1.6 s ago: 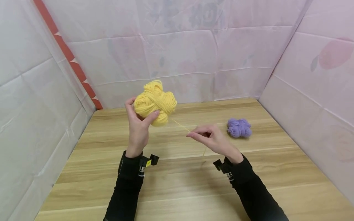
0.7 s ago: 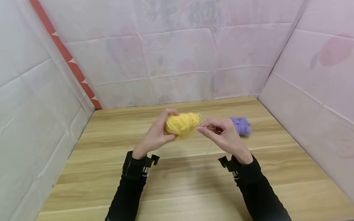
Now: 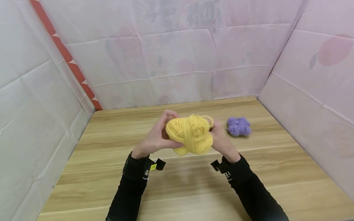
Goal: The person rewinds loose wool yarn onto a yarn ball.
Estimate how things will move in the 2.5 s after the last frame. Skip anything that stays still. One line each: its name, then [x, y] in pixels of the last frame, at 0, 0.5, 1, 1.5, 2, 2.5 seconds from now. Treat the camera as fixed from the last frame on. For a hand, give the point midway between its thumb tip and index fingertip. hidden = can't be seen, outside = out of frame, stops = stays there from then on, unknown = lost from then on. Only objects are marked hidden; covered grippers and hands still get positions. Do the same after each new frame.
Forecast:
yellow yarn ball: [190, 134] [171, 111] [175, 114] [185, 122] [183, 121] [191, 129]
left hand: [187, 134] [170, 113] [176, 117] [185, 123] [184, 121] [194, 129]
right hand: [202, 130] [191, 135] [202, 133] [208, 125] [204, 127] [204, 122]

